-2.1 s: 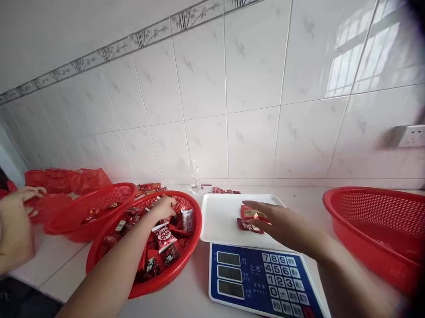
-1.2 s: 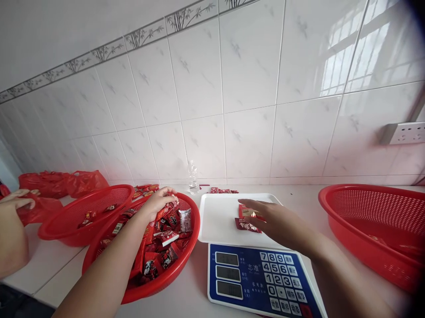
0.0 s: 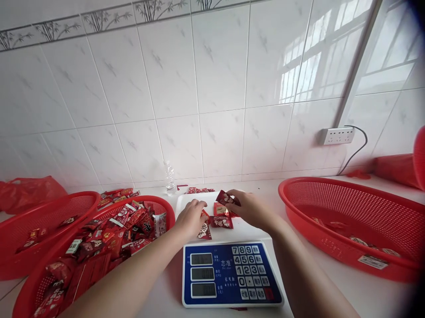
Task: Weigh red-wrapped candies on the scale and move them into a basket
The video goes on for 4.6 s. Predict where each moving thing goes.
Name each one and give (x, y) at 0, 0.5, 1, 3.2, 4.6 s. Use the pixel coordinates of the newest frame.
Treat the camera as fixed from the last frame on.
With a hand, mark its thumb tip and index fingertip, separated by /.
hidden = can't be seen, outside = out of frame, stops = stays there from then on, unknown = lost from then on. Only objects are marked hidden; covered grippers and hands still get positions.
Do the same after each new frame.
orange-red wrapped candy: (205, 215) (206, 216) (203, 225) stops
left hand: (205, 215)/(209, 209) (211, 227)/(209, 211) (200, 206)/(202, 198) (151, 234)/(153, 232) (188, 204)/(191, 202)
right hand: (228, 202)/(227, 203) (227, 202)/(226, 206) (226, 197)/(227, 207) (203, 229)/(193, 208) (225, 221)/(218, 210)

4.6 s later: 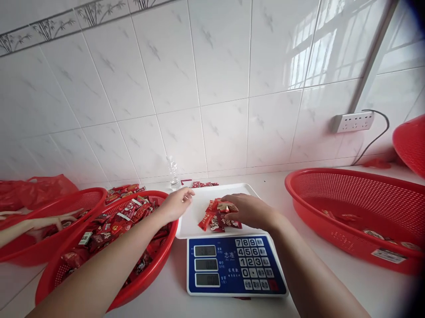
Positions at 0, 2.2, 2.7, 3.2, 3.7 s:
left hand: (191, 198)/(194, 196) (164, 237)/(164, 236) (162, 234)/(163, 235) (159, 211)/(159, 213) (161, 204)/(162, 207)
right hand: (227, 214)/(221, 203) (288, 233)/(284, 226) (284, 233)/(280, 226) (286, 236)/(281, 228) (281, 236)/(276, 229)

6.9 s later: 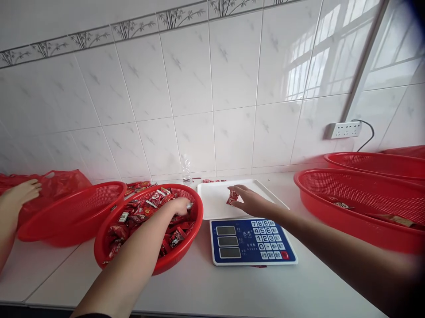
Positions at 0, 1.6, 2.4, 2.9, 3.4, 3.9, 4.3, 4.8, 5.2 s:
red and white patterned candy: (232, 198) hidden (246, 192) stops
red wrapped candy: hidden hidden hidden (181, 204) (237, 209) stops
red wrapped candy: hidden hidden hidden hidden hidden hidden (183, 207) (216, 202) (215, 207)
right hand: (233, 202)/(228, 189) (233, 206)/(227, 201) (234, 212)/(227, 204) (239, 206)/(232, 200) (241, 209)/(233, 200) (236, 210)/(229, 203) (239, 208)/(231, 203) (244, 203)/(238, 196) (245, 199)/(238, 194)

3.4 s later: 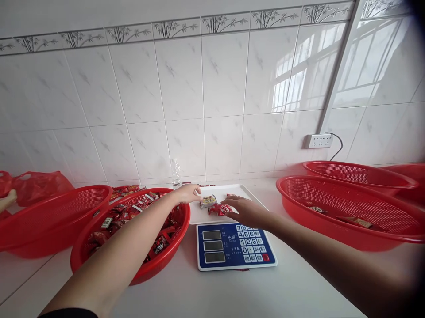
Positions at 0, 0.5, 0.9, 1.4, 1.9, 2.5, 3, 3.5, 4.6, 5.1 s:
red wrapped candy: hidden hidden (170, 212) (203, 207) (202, 212) stops
left hand: (200, 201)/(200, 195) (179, 229)/(179, 221) (166, 220)/(172, 212) (205, 202)/(207, 192) (181, 201)/(180, 202) (173, 227)/(174, 224) unknown
right hand: (226, 213)/(219, 205) (221, 214)/(215, 208) (223, 213)/(217, 208) (229, 208)/(224, 201) (231, 204)/(224, 199) (220, 207)/(215, 200) (223, 211)/(217, 204) (225, 215)/(220, 212) (226, 215)/(220, 210) (231, 214)/(223, 211)

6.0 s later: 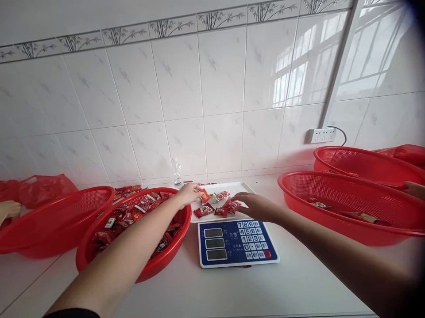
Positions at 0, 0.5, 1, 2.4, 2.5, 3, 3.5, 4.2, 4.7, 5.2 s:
small orange wrapped candy: (205, 196) hidden hidden hidden hidden hidden hidden (228, 206) hidden hidden
handful of red wrapped candies: hidden (231, 201) (230, 195) (235, 198) (238, 198) (238, 200) (241, 195) (218, 201) (214, 206) (217, 201)
left hand: (204, 194)/(202, 191) (239, 208)/(231, 195) (233, 199)/(230, 198) (245, 207)/(239, 187) (248, 206)/(242, 191) (253, 203)/(241, 196) (246, 202)/(245, 191) (228, 203)/(222, 196) (217, 226)/(219, 196) (216, 209)/(217, 201)
right hand: (234, 207)/(228, 203) (256, 196)/(251, 192) (272, 199)/(267, 196) (271, 198)/(265, 196) (271, 197)/(266, 195) (271, 197)/(266, 195) (271, 197)/(266, 195) (262, 202)/(257, 199) (224, 207)/(219, 205) (222, 201)/(219, 207)

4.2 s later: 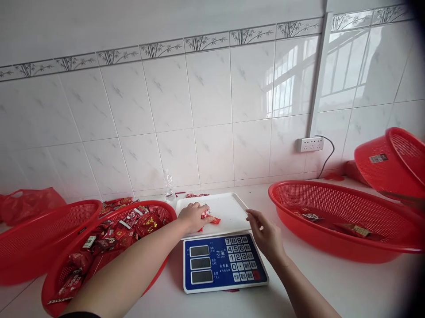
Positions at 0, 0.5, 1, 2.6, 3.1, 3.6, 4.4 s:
handful of red wrapped candies: (205, 216) (202, 220) (204, 215) (193, 208) (118, 191) (56, 237) hidden
left hand: (215, 218)/(210, 210) (202, 244)/(208, 210) (203, 224)/(205, 215) (201, 196)/(202, 200) (130, 185)/(127, 184) (71, 217)/(66, 207) (168, 236)/(165, 230)
right hand: (248, 216)/(244, 213) (211, 222)/(207, 220) (209, 215)/(207, 222) (198, 205)/(198, 203) (200, 216)/(200, 209) (201, 219)/(200, 211) (222, 225)/(217, 220)

